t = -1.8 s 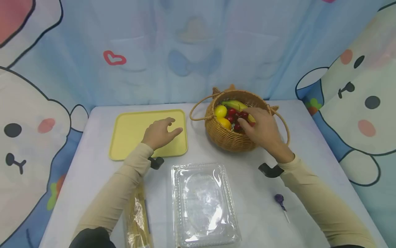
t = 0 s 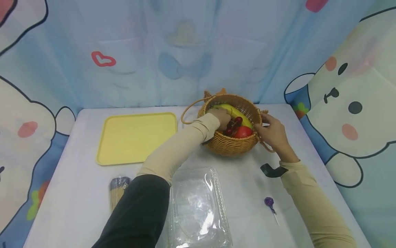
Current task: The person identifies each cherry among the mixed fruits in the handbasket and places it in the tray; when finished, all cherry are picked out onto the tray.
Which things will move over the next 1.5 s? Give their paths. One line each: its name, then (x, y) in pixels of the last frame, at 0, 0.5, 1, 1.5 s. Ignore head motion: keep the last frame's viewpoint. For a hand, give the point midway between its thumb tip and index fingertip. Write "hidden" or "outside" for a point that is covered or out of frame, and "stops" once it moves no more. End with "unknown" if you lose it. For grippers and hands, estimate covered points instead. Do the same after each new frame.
left hand: (236, 125) (237, 128) (240, 123) (231, 107)

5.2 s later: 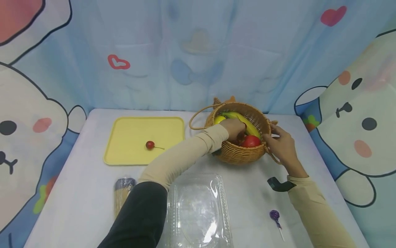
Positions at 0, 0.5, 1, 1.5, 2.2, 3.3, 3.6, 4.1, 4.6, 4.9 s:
dark red cherry: hidden (236, 126) (191, 125) (167, 141) (172, 145) stops
dark red cherry: hidden hidden hidden hidden hidden hidden hidden hidden (234, 121) (195, 108)
left hand: (250, 139) (244, 126) (204, 127) (181, 141) (184, 141) (250, 141) (249, 144) (250, 141) (245, 121) (208, 110)

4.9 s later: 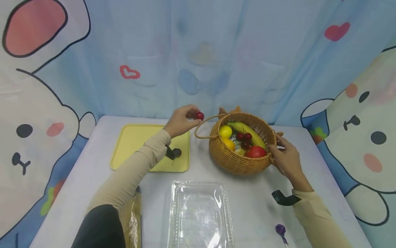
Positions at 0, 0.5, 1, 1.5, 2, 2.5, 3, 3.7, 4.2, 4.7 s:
dark red cherry: (200, 116) (169, 135) (165, 142) stops
left hand: (212, 118) (182, 135) (177, 140) (184, 132) (243, 126) (259, 149) (254, 153) stops

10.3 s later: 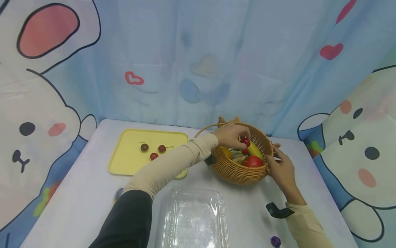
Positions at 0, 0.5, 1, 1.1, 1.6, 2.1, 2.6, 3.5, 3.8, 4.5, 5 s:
dark red cherry: (246, 142) (212, 124) (172, 140) (173, 141) stops
dark red cherry: hidden (238, 146) (238, 146) (238, 146) (238, 146) (238, 146) hidden hidden hidden hidden (245, 151)
left hand: (257, 142) (224, 125) (187, 139) (186, 141) (188, 142) (215, 129) (254, 140) (254, 154) (256, 155) (251, 156) (252, 155)

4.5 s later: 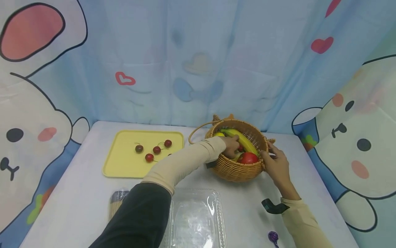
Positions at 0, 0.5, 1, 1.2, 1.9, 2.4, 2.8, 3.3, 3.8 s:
dark red cherry: hidden (240, 148) (241, 141) (235, 134) (174, 128) (134, 138) (126, 151) (123, 156) (123, 156)
left hand: (246, 153) (247, 152) (252, 143) (248, 137) (190, 129) (150, 140) (142, 152) (153, 141) (224, 130)

